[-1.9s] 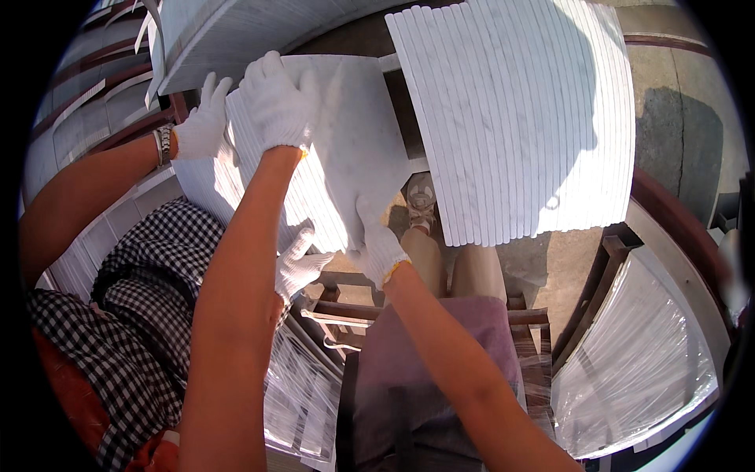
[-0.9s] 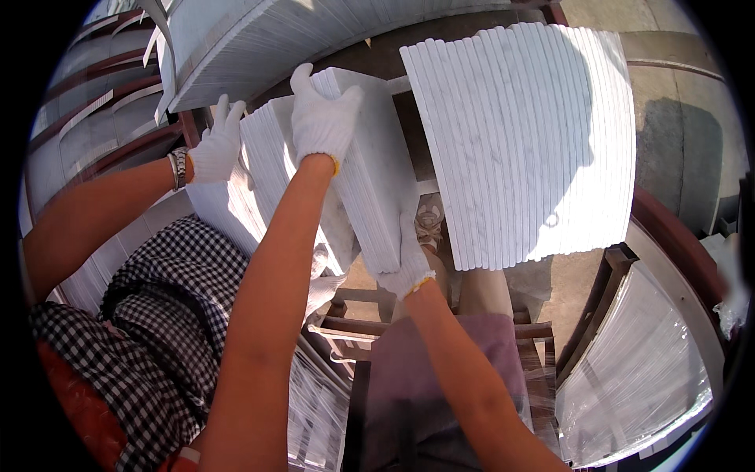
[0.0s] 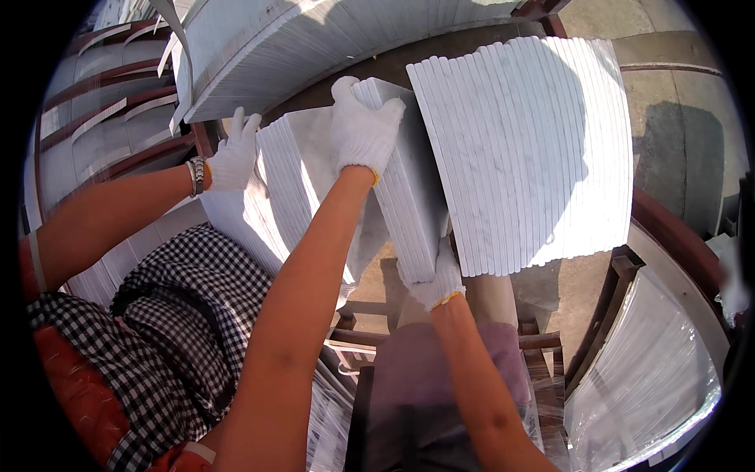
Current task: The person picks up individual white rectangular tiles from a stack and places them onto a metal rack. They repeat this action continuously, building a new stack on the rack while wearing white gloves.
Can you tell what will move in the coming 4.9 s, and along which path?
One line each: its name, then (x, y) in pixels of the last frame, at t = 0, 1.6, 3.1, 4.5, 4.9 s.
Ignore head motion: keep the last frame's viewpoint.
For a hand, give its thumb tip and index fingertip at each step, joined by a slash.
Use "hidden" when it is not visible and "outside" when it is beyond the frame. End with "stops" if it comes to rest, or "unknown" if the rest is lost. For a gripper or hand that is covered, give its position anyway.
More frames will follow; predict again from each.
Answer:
bunch of white marble tiles: (407, 183) (418, 171) stops
bunch of white marble tiles: (324, 195) (324, 195) (352, 189) (392, 177) (392, 177)
left hand: (395, 107)/(353, 88) (307, 136)/(282, 118) (365, 116)/(329, 97) (354, 109)/(323, 93) (297, 139)/(270, 131)
right hand: (445, 233)/(422, 228) (362, 277)/(368, 259) (399, 231)/(378, 230) (405, 267)/(389, 267) (346, 246)/(344, 251)

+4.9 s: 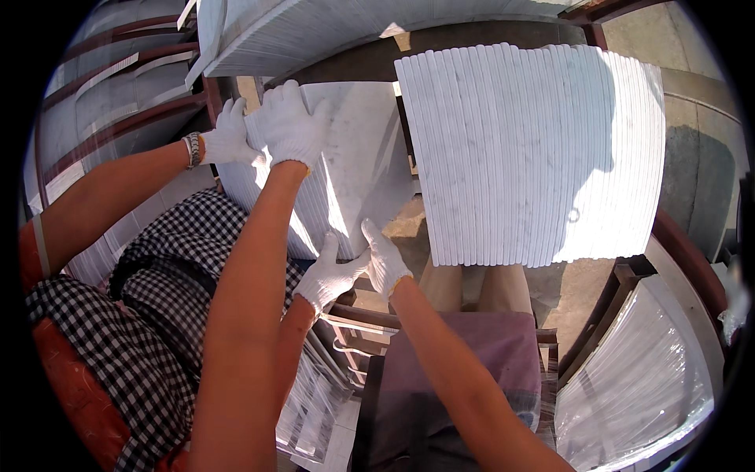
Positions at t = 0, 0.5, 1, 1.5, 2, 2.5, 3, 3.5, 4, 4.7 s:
bunch of white marble tiles: (357, 168) (360, 169) (361, 166) (374, 169) (391, 171) (398, 167) (444, 154) stops
bunch of white marble tiles: hidden hidden hidden (306, 166) (306, 166) (306, 166) (306, 166) (306, 166) (331, 166) (368, 165)
left hand: (327, 105)/(297, 94) (336, 101)/(309, 92) (347, 98)/(296, 79) (381, 99)/(332, 73) (391, 102)/(340, 79) (400, 94)/(348, 76) (381, 98)/(360, 82) (298, 103)/(277, 91) (318, 94)/(297, 75) (390, 82)/(357, 53)
right hand: (366, 224)/(361, 228) (374, 216)/(362, 226) (384, 212)/(362, 215) (406, 205)/(376, 199) (424, 216)/(407, 204) (428, 236)/(416, 224) (404, 251)/(396, 248) (354, 230)/(349, 237) (362, 207)/(340, 208) (400, 200)/(370, 193)

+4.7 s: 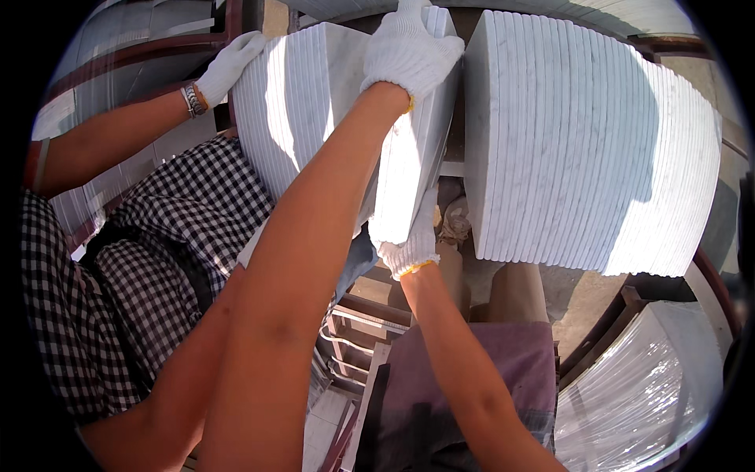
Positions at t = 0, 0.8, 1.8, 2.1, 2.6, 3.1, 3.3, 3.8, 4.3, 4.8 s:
bunch of white marble tiles: (413, 136) (469, 134) (474, 141) stops
bunch of white marble tiles: (340, 112) (340, 112) (377, 107) (361, 112) (357, 128) (373, 137) (388, 142) (416, 147) (451, 154) (451, 154)
single white marble tile: hidden hidden hidden hidden hidden hidden hidden hidden (349, 136) (376, 134)
left hand: (455, 44)/(417, 7) (490, 40)/(458, 13) (361, 34)/(335, 24) (362, 37)/(341, 25) (378, 39)/(361, 25) (393, 50)/(361, 24) (425, 56)/(389, 22) (445, 45)/(389, 28) (440, 69)/(407, 46) (351, 66)/(313, 43)
right hand: (435, 186)/(399, 174) (446, 241)/(432, 237) (375, 188)/(361, 194) (382, 180)/(347, 185) (401, 182)/(365, 180) (420, 181)/(385, 177) (409, 187)/(382, 179) (434, 213)/(418, 206) (444, 261)/(425, 259) (434, 259)/(417, 262)

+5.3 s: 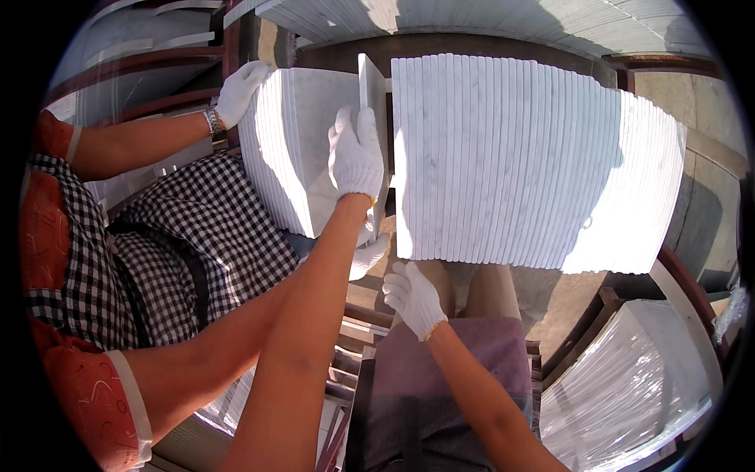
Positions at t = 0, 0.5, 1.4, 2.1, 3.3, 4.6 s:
single white marble tile: (373, 142) (338, 167) stops
left hand: (372, 113)/(347, 111) (438, 239)/(417, 208) (431, 289)/(420, 267) (446, 299)/(435, 277) (449, 327)/(441, 305) (397, 313)/(392, 294)
right hand: (412, 262)/(395, 268) (451, 287)/(436, 289) (502, 288)/(490, 289) (527, 295)/(513, 294) (544, 317)/(532, 316) (503, 318)/(493, 316)

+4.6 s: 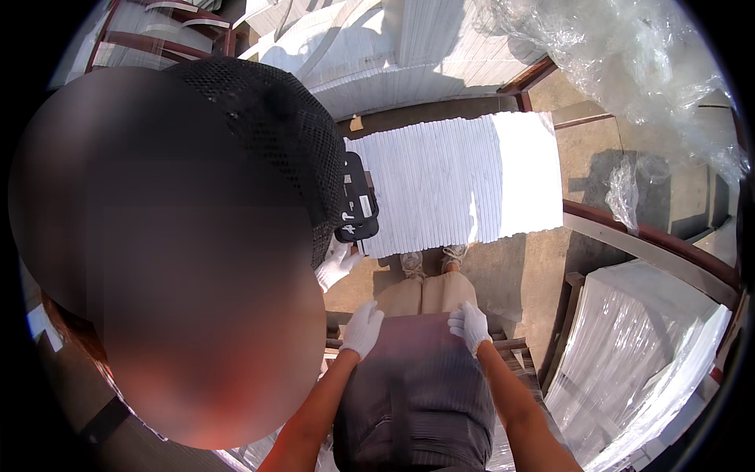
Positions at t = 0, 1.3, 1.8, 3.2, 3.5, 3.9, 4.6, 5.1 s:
left hand: (380, 313)/(374, 304) (356, 363)/(353, 354) (363, 367)/(364, 355) (339, 397)/(339, 386) (341, 387)/(342, 379) (348, 377)/(350, 371) (343, 366)/(346, 365) (344, 365)/(351, 368)
right hand: (465, 303)/(458, 306) (515, 349)/(505, 352) (533, 367)/(525, 369) (484, 264)/(464, 264) (506, 278)/(492, 278) (509, 292)/(501, 292) (506, 297)/(494, 306) (503, 292)/(498, 288)

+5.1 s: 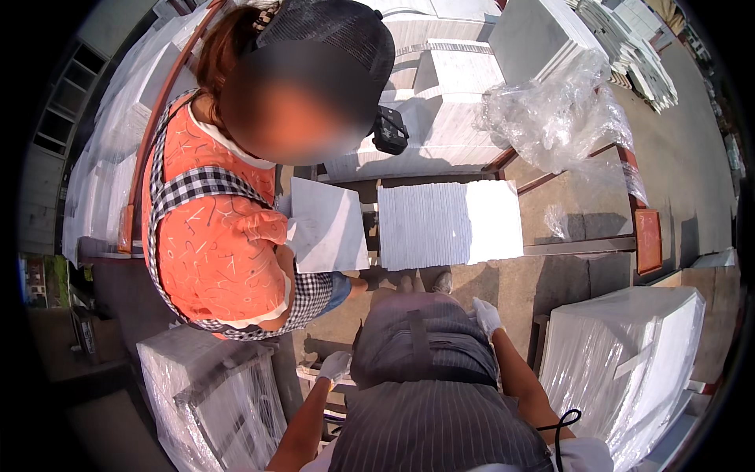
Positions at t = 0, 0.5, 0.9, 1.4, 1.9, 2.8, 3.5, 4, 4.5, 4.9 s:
large white marble tile: (526, 41) (526, 41) (526, 41) (526, 41) (526, 41) (536, 38) (525, 34) (503, 50) (506, 42) (508, 40)
left hand: (346, 355)/(350, 361) (341, 362)/(345, 365) (341, 360)/(342, 362) (344, 355)/(343, 358) (357, 334)/(358, 331) (597, 78)/(580, 59) (578, 50)/(569, 36) (527, 51)/(518, 37) (539, 49)/(524, 32) (543, 49)/(530, 31)
right hand: (474, 300)/(471, 302) (472, 304)/(468, 306) (469, 303)/(467, 305) (468, 302)/(466, 304) (527, 179)/(522, 173) (591, 56)/(589, 43) (608, 71)/(605, 55) (610, 71)/(605, 57) (611, 70)/(607, 55) (606, 66)/(601, 50)

